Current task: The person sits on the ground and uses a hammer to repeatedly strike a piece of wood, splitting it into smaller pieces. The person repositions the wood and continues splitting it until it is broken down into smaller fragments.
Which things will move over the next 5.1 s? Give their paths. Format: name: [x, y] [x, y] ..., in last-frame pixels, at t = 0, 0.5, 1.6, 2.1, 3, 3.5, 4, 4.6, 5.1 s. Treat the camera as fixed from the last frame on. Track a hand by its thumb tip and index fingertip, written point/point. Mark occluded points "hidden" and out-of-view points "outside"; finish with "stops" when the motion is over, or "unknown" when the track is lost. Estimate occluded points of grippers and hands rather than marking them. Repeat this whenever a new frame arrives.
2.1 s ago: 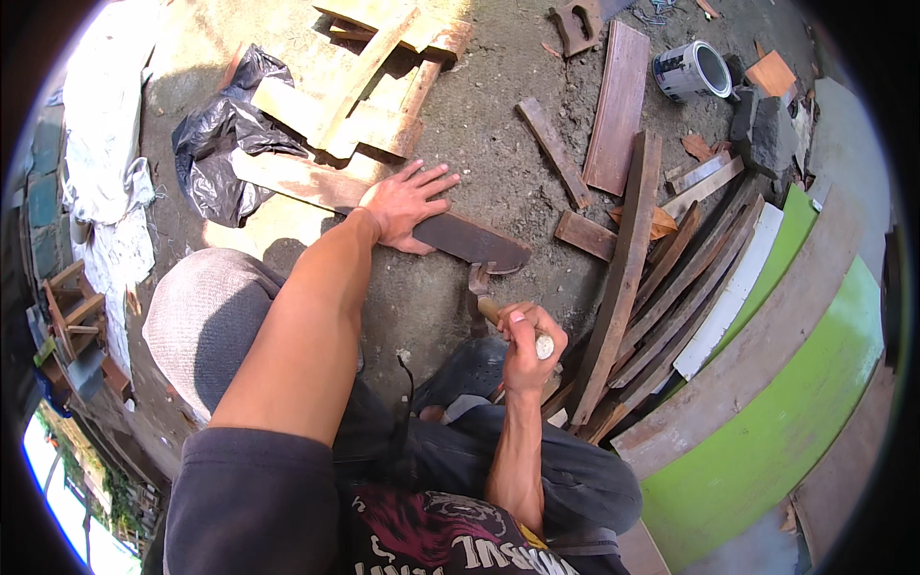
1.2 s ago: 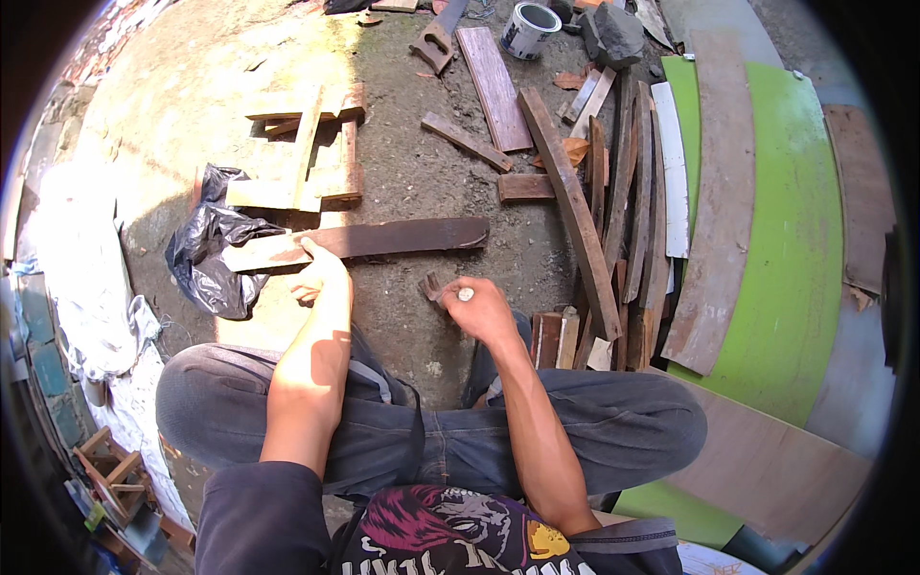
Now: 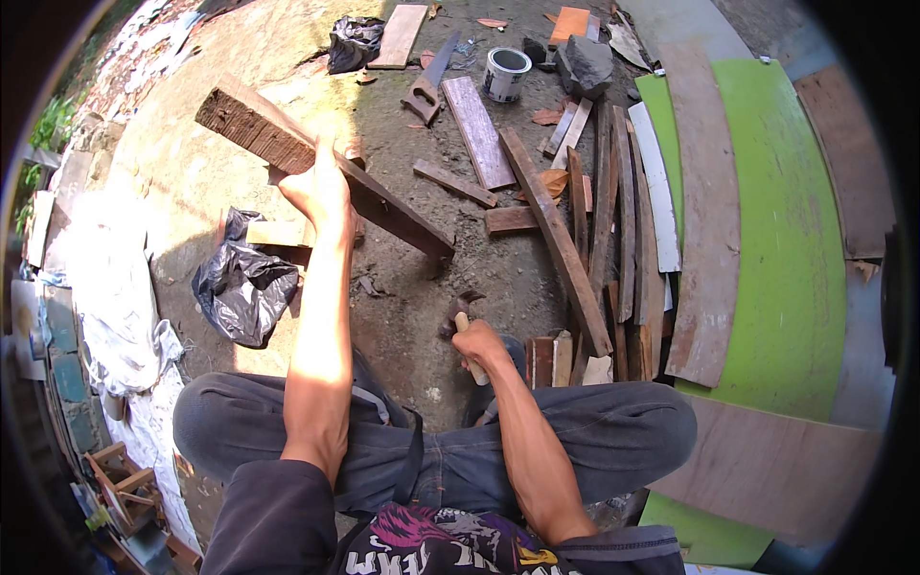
long dark wooden beam: [342, 180] [345, 121] [315, 133] [324, 116] [320, 133] [323, 128] [331, 129] [329, 138] [329, 139]
claw hammer with wooden handle: [466, 336] [466, 234] [445, 239] [433, 244] [439, 206] [433, 232] [437, 236] [434, 249] [429, 247]
left hand: [327, 130]/[309, 141] [386, 81]/[340, 97] [340, 94]/[298, 94] [344, 82]/[304, 86] [327, 73]/[293, 81] [338, 79]/[302, 81] [336, 75]/[307, 78] [331, 61]/[304, 67] [326, 67]/[296, 72]
right hand: [459, 342]/[463, 344] [451, 244]/[467, 233] [431, 246]/[443, 252] [422, 255]/[432, 262] [418, 218]/[427, 222] [419, 243]/[430, 247] [419, 249]/[428, 256] [419, 257]/[428, 262] [415, 256]/[424, 260]

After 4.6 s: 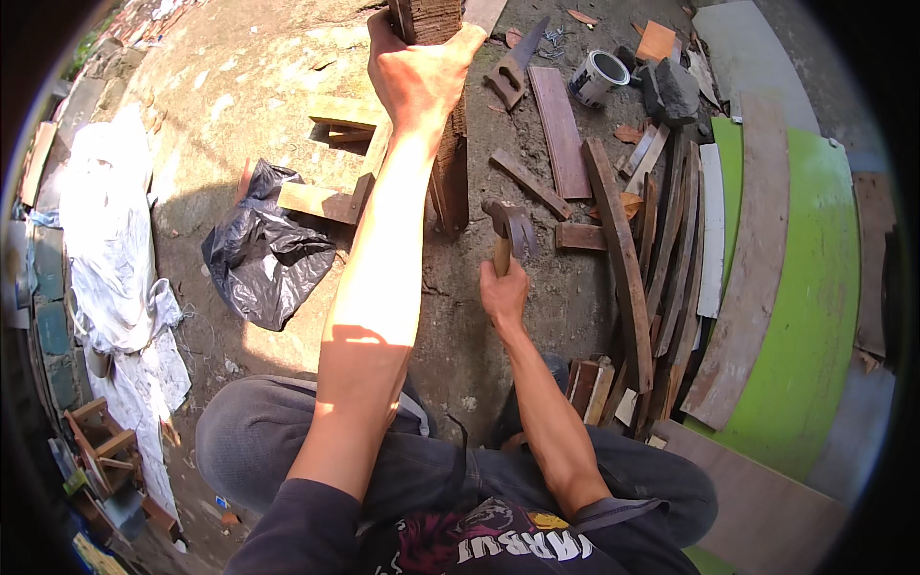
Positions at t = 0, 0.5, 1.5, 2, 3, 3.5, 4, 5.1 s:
long dark wooden beam: [441, 108] [439, 110] [410, 107] [412, 99] [423, 102] [397, 103] [351, 196] [373, 266]
claw hammer with wooden handle: [503, 253] [497, 250] [485, 252] [494, 258] [498, 261] [507, 276] [562, 283] [524, 262]
left hand: [473, 13]/[429, 8] [463, 17]/[413, 11] [428, 27]/[393, 37] [440, 36]/[402, 44] [442, 26]/[398, 28] [398, 28]/[376, 50] [229, 160]/[238, 155] [276, 270]/[300, 282]
right hand: [486, 260]/[493, 265] [481, 256]/[488, 262] [476, 258]/[482, 260] [485, 270]/[491, 270] [484, 272]/[488, 277] [491, 281]/[487, 292] [547, 274]/[541, 284] [521, 277]/[526, 276]

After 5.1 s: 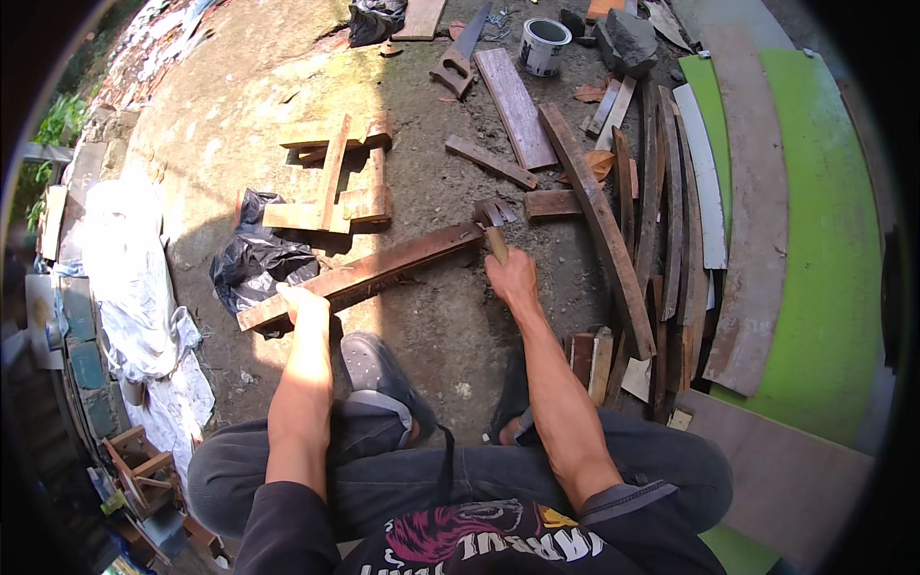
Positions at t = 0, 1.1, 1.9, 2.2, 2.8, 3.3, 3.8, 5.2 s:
long dark wooden beam: [365, 272] [377, 272] [418, 246] [413, 219] [392, 222] [409, 249] [387, 267] [387, 270]
claw hammer with wooden handle: [496, 241] [542, 256] [548, 246] [547, 185] [490, 208] [534, 234] [530, 238] [570, 194]
short reddish-brown wood block: [551, 204] [551, 204] [551, 204] [544, 206] [489, 232] [460, 247] stops
left hand: [275, 286]/[301, 296] [445, 262]/[428, 229] [482, 208]/[472, 211] [450, 165]/[437, 188] [426, 163]/[416, 189] [460, 197]/[435, 203] [447, 222]/[419, 231] [448, 244]/[420, 247]
right hand: [494, 256]/[503, 255] [519, 260]/[518, 269] [533, 250]/[546, 249] [544, 209]/[549, 191] [485, 228]/[504, 221] [515, 234]/[526, 247] [515, 238]/[521, 249] [546, 203]/[550, 218]

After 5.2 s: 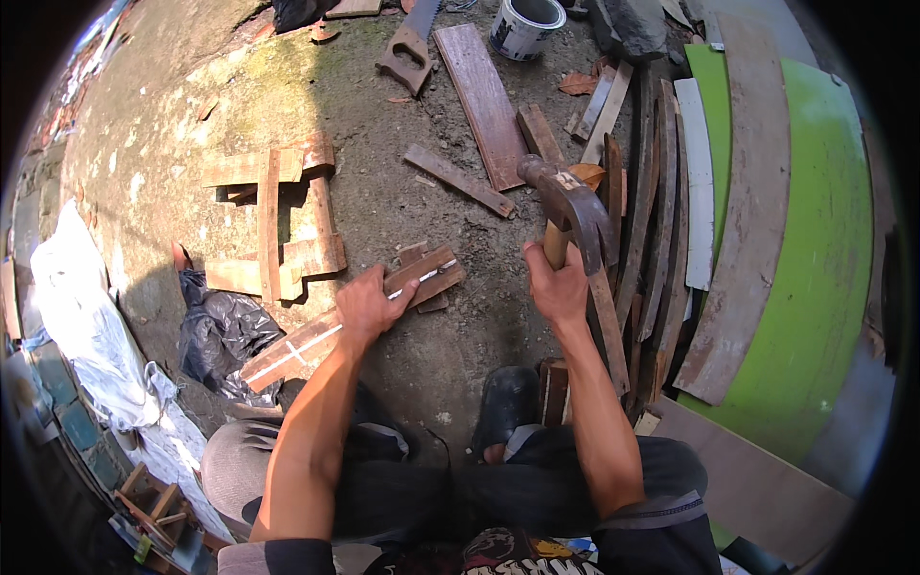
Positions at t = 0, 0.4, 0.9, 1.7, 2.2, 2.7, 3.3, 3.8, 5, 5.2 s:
long dark wooden beam: [352, 318] [353, 317] [356, 316] [367, 288] [338, 306] [341, 302] [337, 301] [335, 300] [359, 285] [373, 283]
claw hammer with wooden handle: [558, 237] [554, 254] [531, 272] [496, 302] [511, 299] [517, 318] [503, 328] [540, 316] [502, 335] [513, 335]
left hand: [415, 282]/[384, 283] [415, 280]/[383, 279] [415, 279]/[382, 278] [408, 277]/[396, 250] [407, 265]/[392, 250] [408, 286]/[388, 263] [404, 291]/[387, 269] [399, 287]/[383, 261] [406, 253]/[382, 257] [409, 236]/[402, 245]
right hand: [530, 248]/[533, 263] [530, 264]/[531, 284] [503, 278]/[502, 291] [478, 305]/[477, 317] [491, 305]/[488, 318] [486, 324]/[493, 337] [487, 340]/[496, 345] [507, 323]/[509, 342] [484, 337]/[481, 348] [488, 335]/[486, 347]

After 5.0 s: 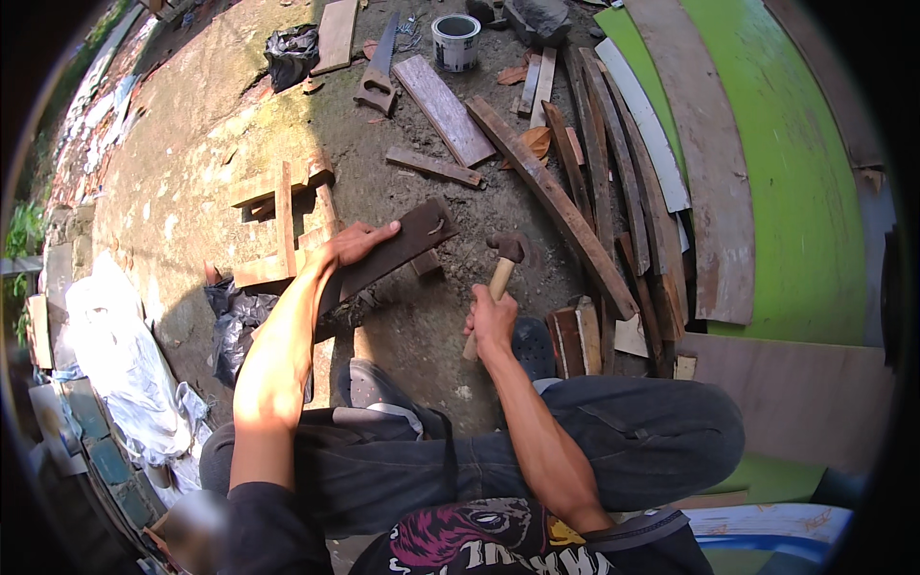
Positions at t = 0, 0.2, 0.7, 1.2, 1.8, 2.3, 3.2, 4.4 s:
long dark wooden beam: [367, 264] [376, 255] [363, 241] [349, 238] [331, 292] [349, 302] [359, 310] [366, 300]
claw hammer with wooden handle: [497, 282] [506, 278] [501, 278] [493, 279] [503, 282] [504, 285] [421, 325] [530, 237]
left hand: [400, 224]/[385, 245] [396, 202]/[399, 227] [376, 172]/[402, 198] [361, 176]/[377, 210] [405, 228]/[378, 251] [416, 271]/[388, 234] [414, 284]/[389, 254] [417, 276]/[394, 252]
right hand: [480, 286]/[481, 300] [483, 282]/[485, 296] [478, 284]/[481, 295] [470, 287]/[474, 298] [481, 290]/[483, 300] [484, 291]/[487, 301] [441, 330]/[444, 319] [532, 249]/[541, 245]

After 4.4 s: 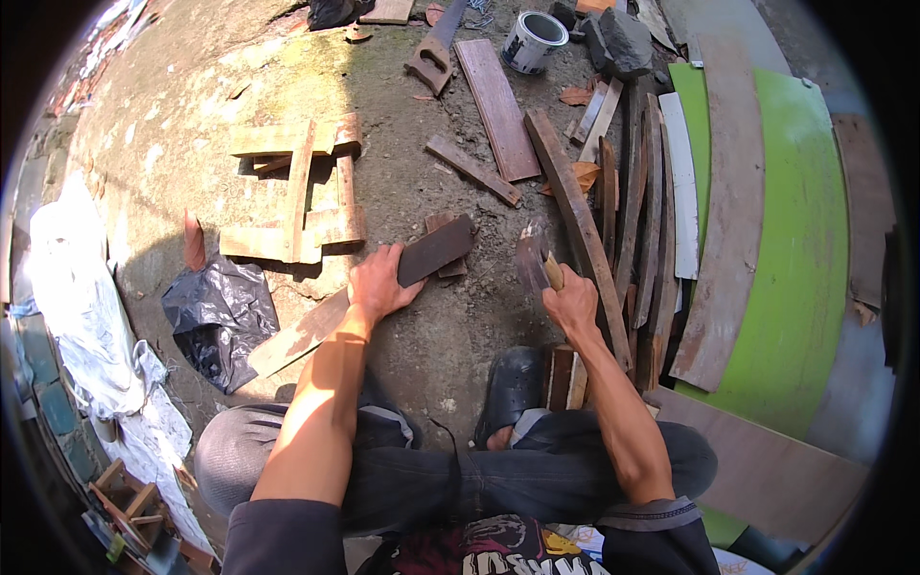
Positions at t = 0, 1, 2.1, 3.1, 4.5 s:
claw hammer with wooden handle: [549, 270] [483, 264] [551, 252] [579, 205] [536, 232]
right hand: [548, 282]/[558, 282] [487, 288]/[497, 284] [532, 247]/[533, 267] [557, 219]/[563, 231] [520, 255]/[533, 266]

